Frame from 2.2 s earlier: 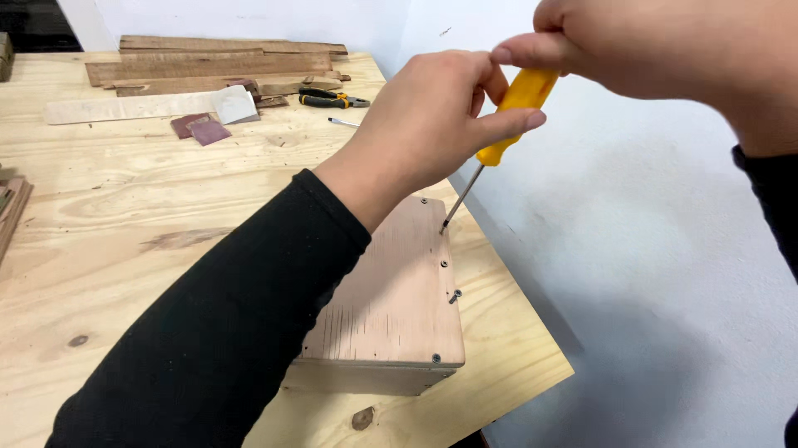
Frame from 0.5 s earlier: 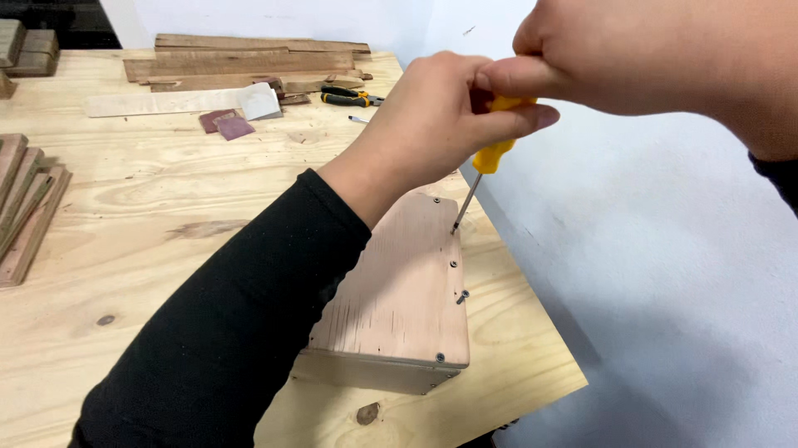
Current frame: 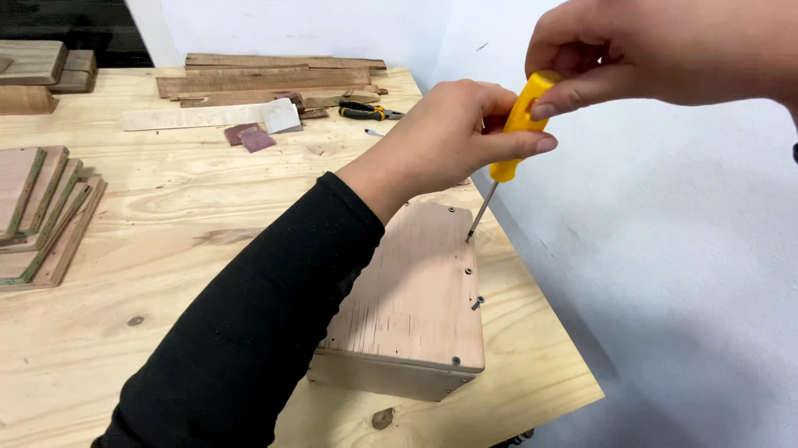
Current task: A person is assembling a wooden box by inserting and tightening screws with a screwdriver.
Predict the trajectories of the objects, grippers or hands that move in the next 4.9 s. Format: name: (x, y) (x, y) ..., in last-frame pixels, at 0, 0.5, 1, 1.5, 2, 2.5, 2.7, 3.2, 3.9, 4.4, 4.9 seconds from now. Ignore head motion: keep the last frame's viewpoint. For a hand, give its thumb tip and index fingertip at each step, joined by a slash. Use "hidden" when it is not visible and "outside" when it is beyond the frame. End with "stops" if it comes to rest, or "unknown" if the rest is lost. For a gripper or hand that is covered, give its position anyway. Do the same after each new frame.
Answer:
yellow-handled Phillips screwdriver: (509, 157) (517, 157) (513, 152) (530, 155) (427, 122) (340, 157) (342, 157) (381, 141) (442, 189) (505, 188) (433, 348)
wooden box: (405, 299) (405, 299) (405, 299) (405, 299) (405, 299) (405, 299) (405, 299) (405, 299) (405, 299) (349, 296) (342, 293)
dark metal screw: (469, 238) (470, 235) (471, 234) (473, 235) (429, 252) stops
dark metal screw: hidden hidden hidden hidden (320, 284) (320, 284) (320, 284) (320, 284) (323, 285) (260, 286) (260, 290)
left hand: (555, 142)/(504, 154) (557, 153)/(515, 155) (548, 148)/(510, 158) (563, 164)/(528, 170) (469, 143)/(415, 143) (373, 178)/(334, 180) (376, 179)/(338, 179) (361, 183)/(335, 170) (331, 288)/(335, 285) (270, 287)/(269, 283) (417, 375)/(425, 307)
right hand: (540, 107)/(552, 100) (531, 93)/(570, 103) (543, 102)/(542, 94) (536, 88)/(606, 101) (434, 85)/(437, 84) (326, 137)/(335, 115) (327, 138)/(334, 113) (402, 106)/(406, 87) (471, 187)/(462, 187) (558, 160)/(529, 167) (497, 343)/(480, 318)

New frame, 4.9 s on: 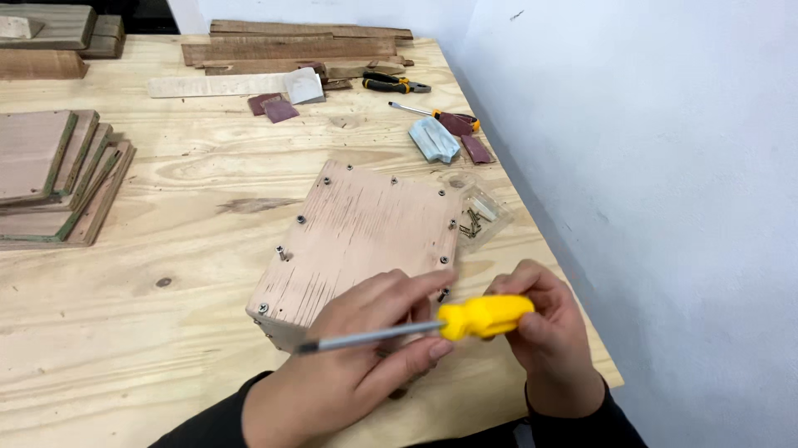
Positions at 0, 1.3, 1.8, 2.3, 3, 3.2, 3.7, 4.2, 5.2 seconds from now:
yellow-handled Phillips screwdriver: (459, 321) (413, 292) (414, 288) (413, 274) (526, 329) (527, 332) (496, 319) (467, 276) hidden
yellow-handled screwdriver: hidden hidden hidden (630, 402) (571, 248) (553, 311) (515, 296) (488, 258) (322, 141)
wooden box: (362, 259) (362, 259) (362, 259) (362, 259) (362, 259) (362, 259) (362, 259) (372, 279) (365, 289)
left hand: (444, 346)/(454, 279) (407, 282)/(417, 299) (407, 279)/(420, 284) (396, 264)/(414, 261) (552, 319)/(510, 323) (548, 321)/(514, 331) (452, 401)/(458, 350) (374, 363)/(322, 295) (284, 231)/(272, 223)

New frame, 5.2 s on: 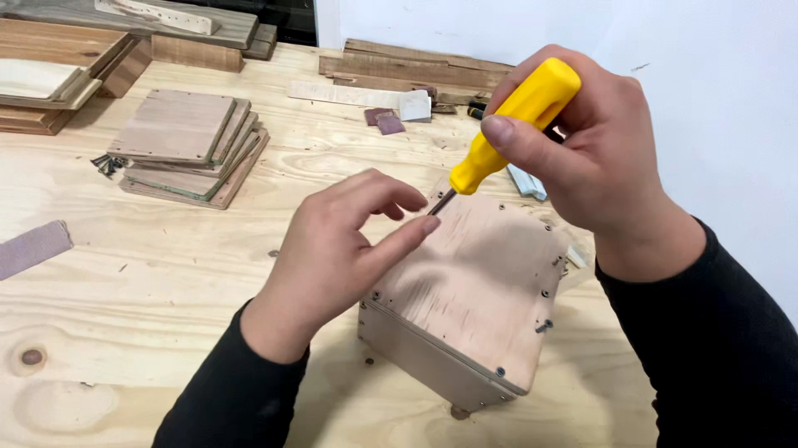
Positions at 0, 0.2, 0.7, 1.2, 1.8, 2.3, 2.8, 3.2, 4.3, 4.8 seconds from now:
yellow-handled screwdriver: (489, 152) (466, 138) (447, 136) (425, 154) (408, 172) (420, 158) (437, 163) (430, 164) (438, 174) (457, 161)
left hand: (432, 223)/(420, 213) (427, 207)/(421, 203) (445, 191)/(421, 180) (463, 156)/(465, 172) (448, 175)/(446, 230) (454, 181)/(412, 217) (465, 156)/(465, 158) (501, 174)/(438, 163) (507, 206)/(441, 179) (493, 161)/(467, 165)
right hand: (486, 118)/(501, 114) (456, 107)/(472, 109) (422, 120)/(458, 112) (414, 129)/(482, 109) (396, 169)/(457, 109) (338, 133)/(409, 110) (379, 88)/(479, 118) (424, 91)/(488, 102) (405, 160)/(472, 122) (463, 79)/(507, 117)

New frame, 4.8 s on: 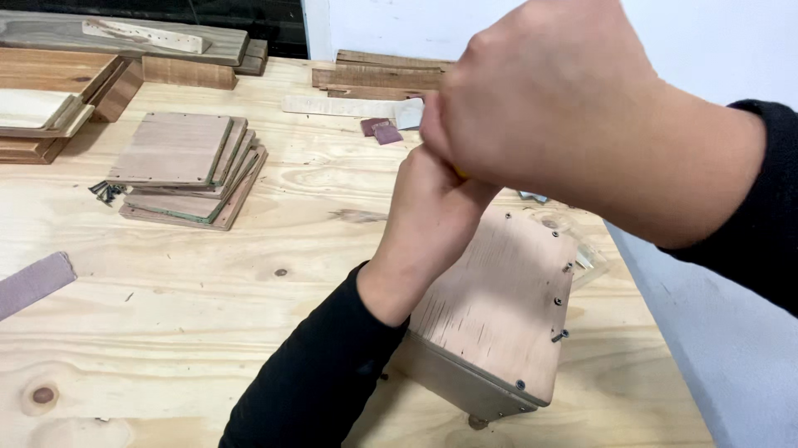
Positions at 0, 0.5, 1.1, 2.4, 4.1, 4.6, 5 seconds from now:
yellow-handled screwdriver: (461, 174) (447, 219) (446, 200) (445, 205) (447, 219) (443, 187) (442, 194)
left hand: (497, 173)/(471, 178) (478, 209)/(462, 145) (484, 234)/(421, 209) (476, 212)/(454, 189) (503, 235)/(497, 189) (456, 206)/(433, 191) (485, 220)/(418, 202)
right hand: (464, 95)/(508, 129) (438, 185)/(472, 160) (403, 142)/(462, 152) (381, 121)/(480, 150) (370, 193)/(447, 181) (394, 106)/(469, 136) (397, 137)/(460, 153)

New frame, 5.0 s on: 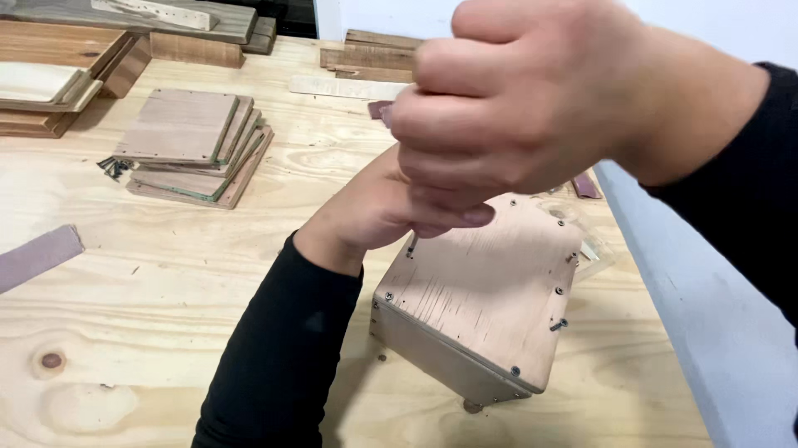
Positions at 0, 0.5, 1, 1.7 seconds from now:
yellow-handled screwdriver: (443, 180) (447, 187) (448, 199) (449, 192)
left hand: (487, 210)/(418, 188) (463, 213)/(424, 181) (496, 196)/(467, 205) (502, 188)/(463, 197)
right hand: (396, 119)/(462, 138) (498, 128)/(497, 153) (402, 141)/(480, 149) (411, 137)/(489, 129)

